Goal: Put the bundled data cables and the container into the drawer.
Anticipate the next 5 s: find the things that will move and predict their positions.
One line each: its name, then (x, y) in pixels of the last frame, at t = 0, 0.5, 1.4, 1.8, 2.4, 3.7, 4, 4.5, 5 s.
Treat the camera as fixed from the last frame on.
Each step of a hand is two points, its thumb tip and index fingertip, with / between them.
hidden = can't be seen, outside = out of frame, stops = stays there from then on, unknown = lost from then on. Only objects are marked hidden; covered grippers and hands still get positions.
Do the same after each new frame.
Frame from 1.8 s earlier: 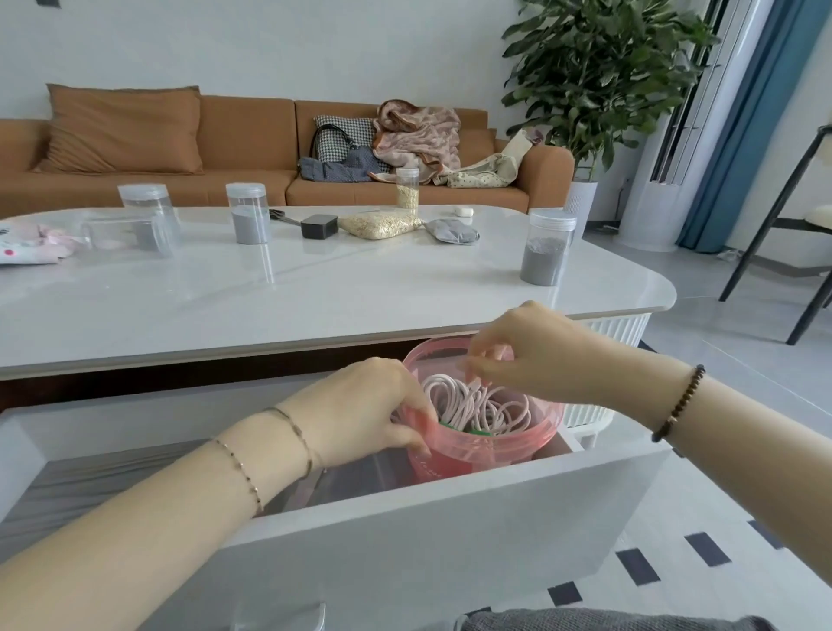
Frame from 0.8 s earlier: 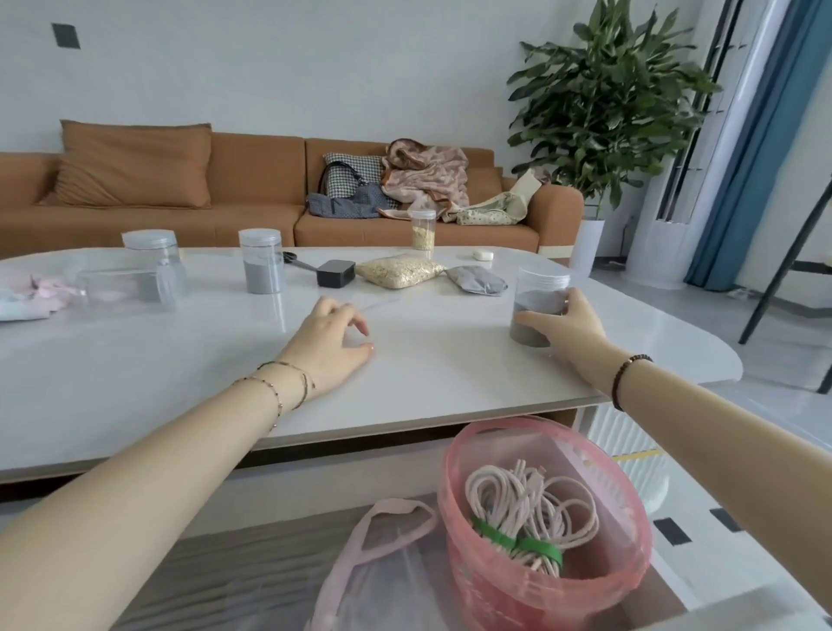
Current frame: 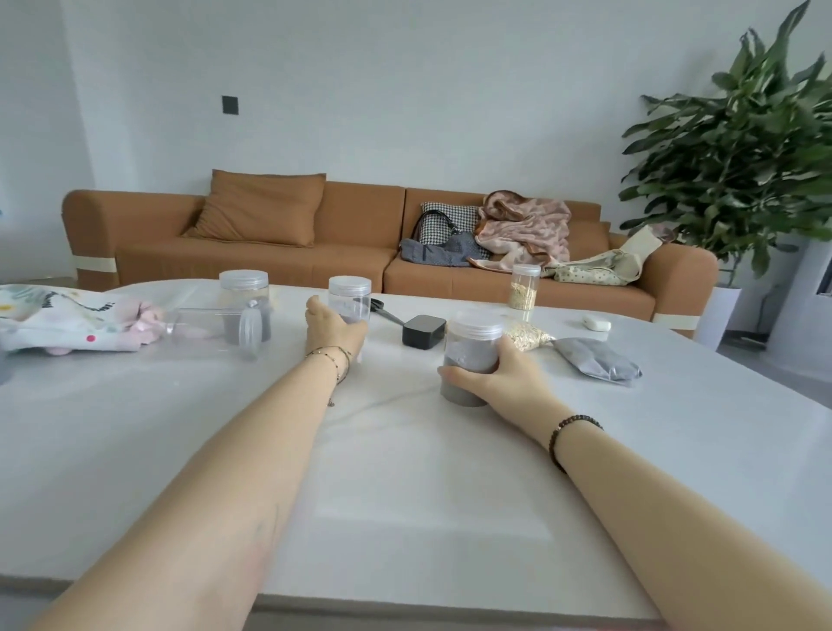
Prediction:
clear lidded jar of gray powder: (471, 360) (459, 358) (429, 518) outside outside outside stops
clear lidded jar of gray powder: (348, 310) (364, 333) (312, 510) hidden outside outside stops
empty clear lidded jar: (214, 330) (214, 330) (214, 330) (214, 330) (214, 330) (214, 330) (214, 330) (202, 311) (203, 319)
clear lidded jar of gray powder: (246, 302) (246, 302) (246, 302) (246, 302) (246, 302) (246, 302) (246, 302) (246, 302) (260, 311)
left hand: (358, 321)/(314, 300) (391, 338)/(369, 321) (349, 543)/(361, 466) outside outside (201, 437)/(202, 405) (180, 364)/(183, 295) (226, 327)/(201, 293) (222, 321)/(187, 298)
right hand: (442, 369)/(470, 341) (439, 360)/(459, 338) (405, 475)/(415, 473) outside outside (274, 425)/(279, 410) (284, 379)/(291, 363) (251, 325)/(286, 314) (236, 322)/(268, 310)

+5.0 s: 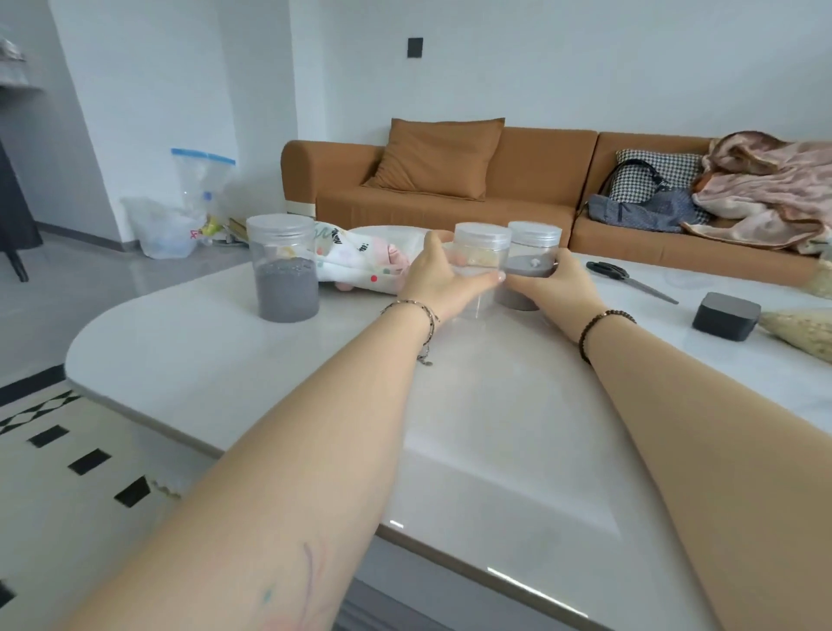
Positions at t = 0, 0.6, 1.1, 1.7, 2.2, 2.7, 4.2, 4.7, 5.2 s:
empty clear lidded jar: (477, 268) (556, 338) hidden outside outside outside stops
clear lidded jar of gray powder: (528, 265) (637, 348) hidden outside outside outside hidden outside outside
clear lidded jar of dark gray powder: (285, 268) (285, 268) (285, 268) (285, 268) (285, 268) (285, 268) (337, 290) (568, 401) hidden
left hand: (503, 273)/(456, 244) (598, 326)/(543, 336) unknown
right hand: (501, 275)/(529, 264) (620, 310)/(647, 293) unknown

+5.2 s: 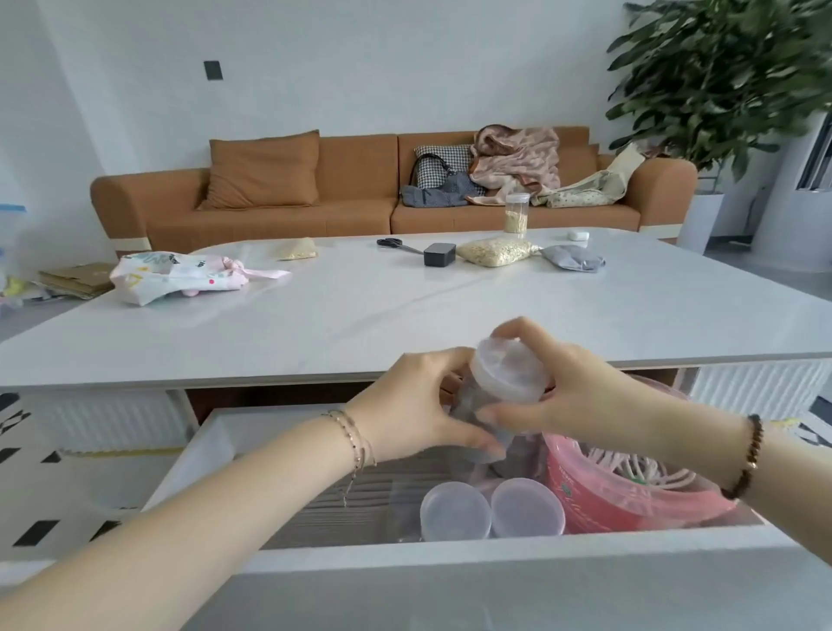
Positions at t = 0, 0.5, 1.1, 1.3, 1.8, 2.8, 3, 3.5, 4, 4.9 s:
clear lidded jar of dark gray powder: (499, 394) (496, 432) (518, 456) stops
clear lidded jar of oats: (516, 213) (516, 213) (516, 213) (516, 213) (516, 213) (514, 208) (513, 212) (513, 215) (519, 183) (486, 301)
left hand: (499, 449)/(497, 379) (494, 479)/(482, 427) (478, 429)/(487, 418) (469, 353)/(486, 353) (494, 289)/(512, 287) (505, 219)/(510, 222) (500, 222)/(507, 229) (497, 228)/(507, 230) (494, 228)/(501, 224) (426, 357)/(438, 364)
right hand: (481, 413)/(491, 346) (495, 462)/(473, 408) (508, 444)/(493, 424) (518, 349)/(512, 356) (545, 256)/(531, 260) (511, 216)/(520, 192) (504, 220)/(515, 190) (501, 205)/(515, 196) (512, 171)/(520, 154) (468, 285)/(486, 252)

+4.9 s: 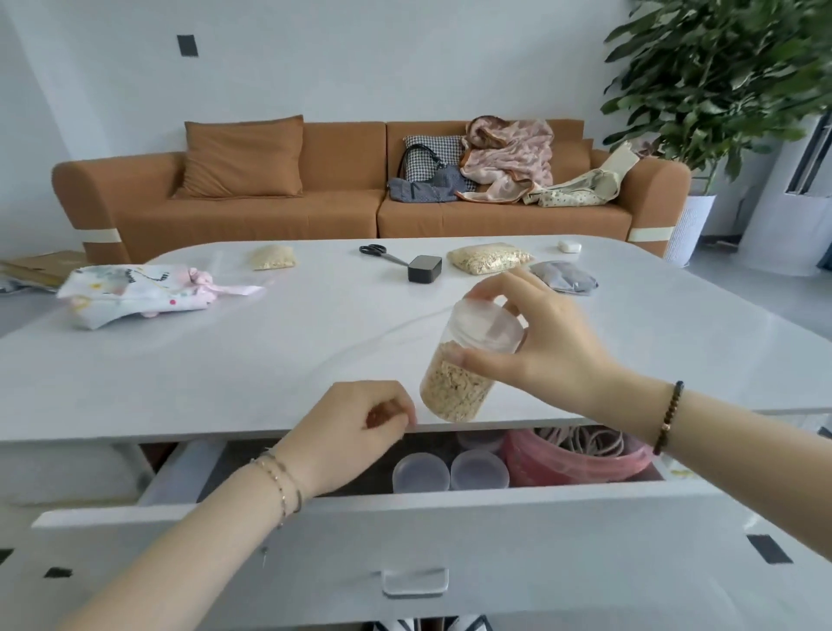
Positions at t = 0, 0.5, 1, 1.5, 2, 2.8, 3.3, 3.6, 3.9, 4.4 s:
clear lidded jar of oats: (468, 362) (446, 444) (423, 486) (433, 506) (434, 527) (441, 522) stops
plastic bag of gray powder: (564, 276) (564, 276) (564, 276) (564, 276) (564, 276) (564, 276) (564, 276) (554, 274) (549, 273) (510, 295)
white drawer: (410, 497) (401, 528) (405, 556) stops
left hand: (401, 416)/(414, 427) (369, 506)/(395, 548) (377, 473)/(392, 467) (393, 510)/(417, 504) (370, 540)/(417, 544) (417, 380)/(439, 393) (494, 319)/(507, 309) (489, 295)/(498, 291) (484, 291)/(495, 289) (466, 305)/(494, 283)
right hand: (448, 351)/(470, 305) (434, 439)/(452, 363) (430, 490)/(390, 425) (454, 492)/(398, 460) (458, 517)/(406, 497) (488, 356)/(489, 354) (538, 293)/(554, 279) (532, 284)/(559, 259) (547, 275)/(548, 264) (523, 299)/(514, 290)

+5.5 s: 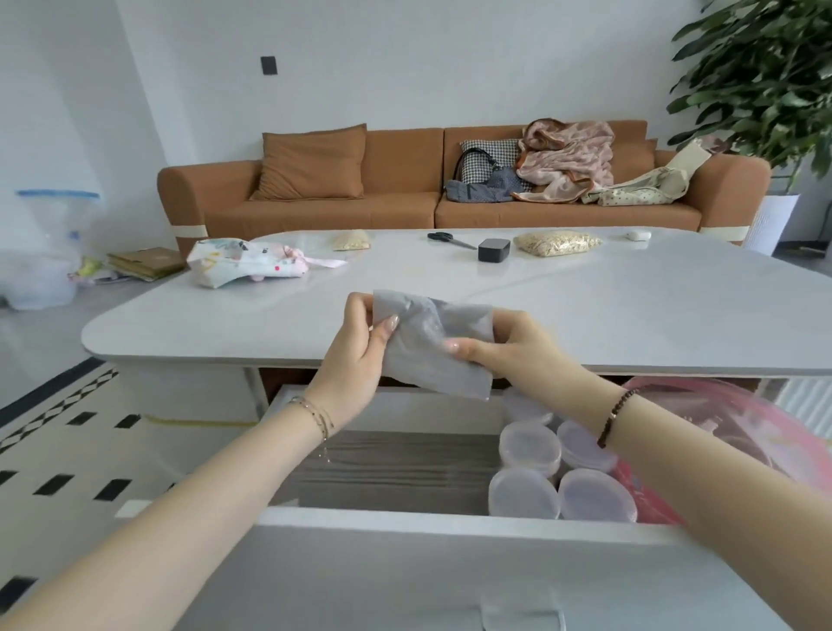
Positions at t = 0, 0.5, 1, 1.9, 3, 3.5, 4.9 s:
plastic bag of gray powder: (433, 343) (428, 474) (427, 509) (427, 509) hidden hidden hidden
small zip bag of oats: (348, 241) (348, 241) (348, 241) (348, 241) (352, 240) (354, 246) (429, 262)
left hand: (391, 316)/(389, 319) (403, 457)/(406, 449) (402, 492)/(405, 473) (362, 322)/(378, 310) (350, 238)/(348, 240) (355, 251)/(347, 252) (399, 244)/(398, 260)
right hand: (438, 346)/(454, 344) (441, 483)/(457, 466) (435, 488)/(430, 483) (398, 322)/(388, 309) (370, 244)/(364, 239) (395, 242)/(386, 228) (450, 256)/(457, 246)

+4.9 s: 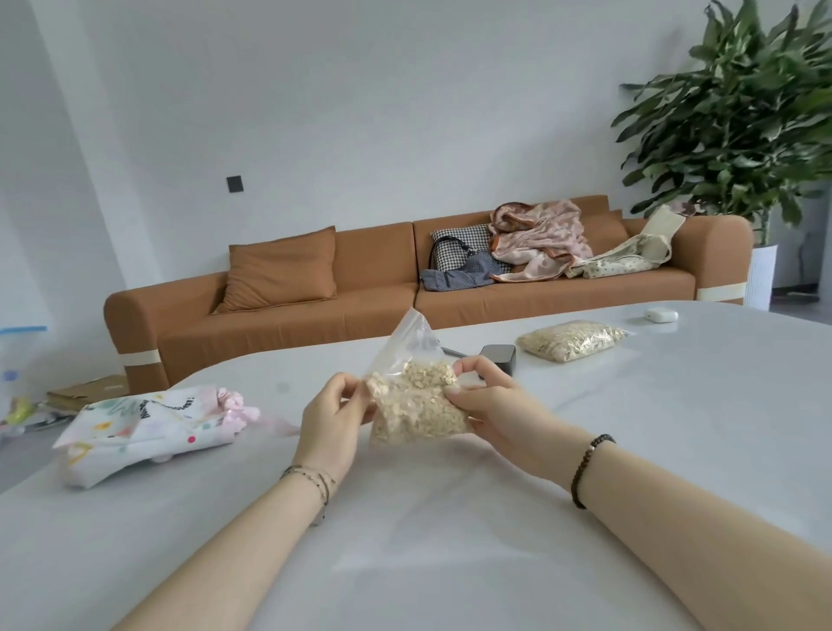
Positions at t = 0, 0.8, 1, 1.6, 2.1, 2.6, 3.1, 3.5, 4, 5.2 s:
small zip bag of oats: (415, 393) (422, 397) (426, 410) (421, 400) (427, 406) (450, 382) (433, 384) (429, 393) (416, 424) (421, 510)
left hand: (368, 382)/(368, 404) (367, 362)/(378, 382) (371, 363)/(382, 367) (348, 358)/(378, 384) (401, 393)/(402, 407) (434, 440)/(420, 408) (415, 398)/(410, 395) (392, 397)/(393, 395) (373, 394)/(375, 386) (408, 547)/(400, 503)
right hand: (444, 396)/(452, 381) (463, 345)/(441, 355) (450, 365)/(432, 374) (431, 387)/(418, 399) (451, 350)/(432, 359) (467, 346)/(443, 345) (467, 351)/(445, 354) (467, 347)/(443, 358) (475, 404)/(434, 387) (436, 551)/(467, 490)

